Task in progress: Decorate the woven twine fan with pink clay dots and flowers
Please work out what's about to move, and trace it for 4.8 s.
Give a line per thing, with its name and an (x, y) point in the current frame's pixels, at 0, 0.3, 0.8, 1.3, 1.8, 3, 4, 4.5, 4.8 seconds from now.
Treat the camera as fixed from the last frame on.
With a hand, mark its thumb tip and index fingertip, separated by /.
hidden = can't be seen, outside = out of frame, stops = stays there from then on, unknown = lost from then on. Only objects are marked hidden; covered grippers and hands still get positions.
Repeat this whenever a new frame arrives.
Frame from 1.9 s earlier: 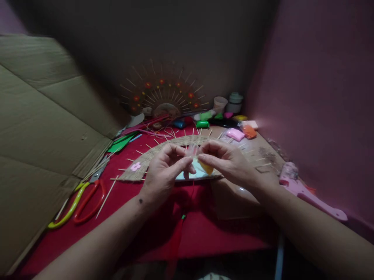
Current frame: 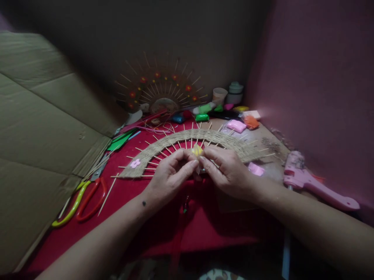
small plastic bag of yellow clay: (197, 152) (193, 153) (192, 153) (192, 153) (196, 150) (197, 150) (198, 156) (195, 159) (195, 160)
left hand: (201, 163)/(197, 168) (197, 167)/(193, 171) (192, 165)/(192, 171) (192, 167)/(193, 175) (194, 166)/(194, 173) (188, 158)/(189, 159) (185, 156)/(181, 155) (188, 159)/(182, 172) (190, 162)/(191, 163)
right hand: (201, 161)/(205, 172) (199, 164)/(205, 173) (200, 164)/(204, 174) (199, 166)/(203, 176) (200, 164)/(209, 176) (199, 171)/(206, 182) (202, 164)/(192, 148) (194, 169)/(194, 153) (195, 168)/(199, 163)

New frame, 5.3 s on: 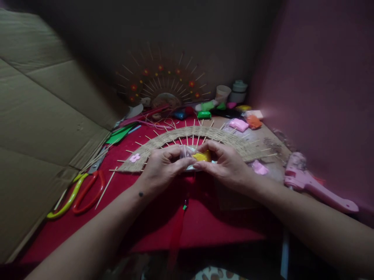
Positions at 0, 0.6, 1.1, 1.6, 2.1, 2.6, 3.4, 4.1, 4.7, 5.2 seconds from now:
small plastic bag of yellow clay: (199, 156) (206, 150) stops
tiny yellow clay ball: hidden (172, 140) (168, 135) (164, 131) hidden hidden hidden hidden hidden (135, 155)
left hand: (195, 159)/(195, 163) (177, 143)/(177, 144) (173, 140)/(167, 140) (164, 130)/(165, 138) (159, 129)/(155, 138) (124, 138)/(124, 136) (126, 143)/(127, 142) (131, 149)/(131, 146) (138, 158)/(138, 157) (135, 157)/(135, 157)
right hand: (195, 164)/(199, 158) (200, 154)/(207, 152) (201, 152)/(207, 151) (202, 153)/(208, 151) (203, 152)/(208, 151) (203, 151)/(208, 151) (202, 151)/(209, 152) (203, 152)/(207, 151) stops

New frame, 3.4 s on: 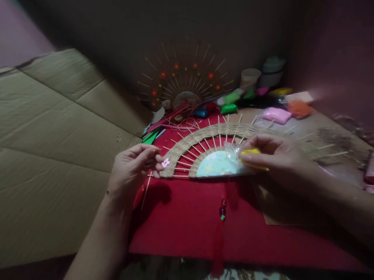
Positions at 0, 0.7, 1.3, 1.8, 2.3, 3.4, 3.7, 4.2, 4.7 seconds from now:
left hand: (158, 152)/(158, 151) (162, 156)/(161, 153) (168, 162)/(168, 161) (166, 162)/(165, 161) (164, 163)/(163, 165) (163, 173)/(165, 167) (162, 167)/(163, 169) (165, 167)/(167, 164) (166, 159)/(164, 160)

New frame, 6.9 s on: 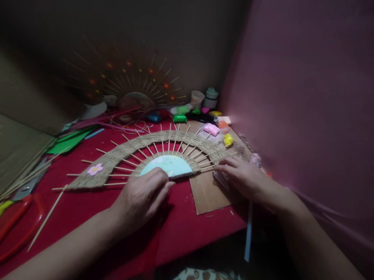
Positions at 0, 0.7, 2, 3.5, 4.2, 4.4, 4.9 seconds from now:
small plastic bag of pink clay: (223, 178) (181, 179) (181, 176) (182, 165) (178, 168) (179, 172) (179, 178)
left hand: (170, 185)/(168, 192) (174, 183)/(178, 185) (172, 188)/(170, 193) (159, 177)/(171, 173) (165, 171)/(164, 190) (167, 175)/(169, 181) (174, 182)/(176, 179)
right hand: (229, 175)/(214, 174) (188, 172)/(178, 169) (179, 186)/(185, 194) (185, 181)/(181, 147) (186, 166)/(180, 155) (184, 164)/(183, 163) (178, 171)/(187, 166)

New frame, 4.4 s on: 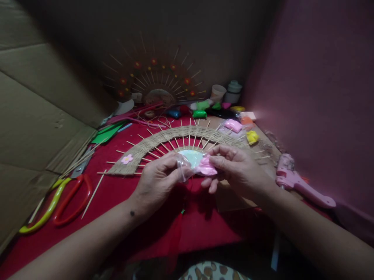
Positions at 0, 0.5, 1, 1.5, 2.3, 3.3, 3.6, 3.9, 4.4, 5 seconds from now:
small plastic bag of pink clay: (203, 166) (203, 172) (202, 174) (201, 175) (198, 168) (199, 170) (199, 171) (199, 173) (198, 172) (200, 169)
left hand: (191, 168)/(193, 174) (197, 175)/(200, 172) (194, 175)/(199, 162) (196, 176)/(201, 166) (193, 168)/(196, 160) (195, 174)/(202, 164) (197, 172)/(203, 163) (195, 174)/(203, 166) (194, 173)/(199, 169) (195, 173)/(200, 172)
right hand: (208, 158)/(207, 157) (204, 164)/(211, 161) (207, 158)/(211, 164) (205, 161)/(212, 169) (203, 164)/(205, 168) (198, 163)/(206, 164) (197, 165)/(200, 168) (196, 166)/(199, 171) (195, 163)/(199, 162) (198, 164)/(200, 161)

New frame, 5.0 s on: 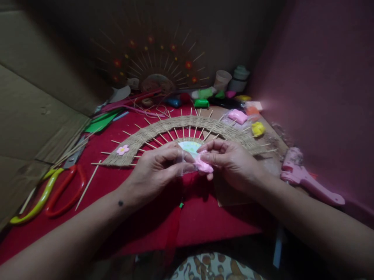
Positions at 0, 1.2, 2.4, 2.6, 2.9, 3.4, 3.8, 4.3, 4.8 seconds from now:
small plastic bag of pink clay: (201, 163) (211, 154) (218, 148) (220, 149) (222, 150) stops
tiny pink clay ball: hidden (177, 142) hidden hidden (175, 151) (172, 142) (173, 146) (175, 152) (173, 147)
left hand: (195, 167)/(200, 166) (175, 143)/(177, 144) (176, 151)/(176, 147) (179, 154)/(181, 148) (178, 151)/(180, 146) (175, 147)/(180, 142) (174, 143)/(176, 148) (178, 152)/(182, 149) (176, 147)/(182, 145)
right hand: (198, 156)/(201, 153) (207, 152)/(208, 144) (214, 146)/(218, 139) (216, 146)/(220, 139) (219, 147)/(222, 140) stops

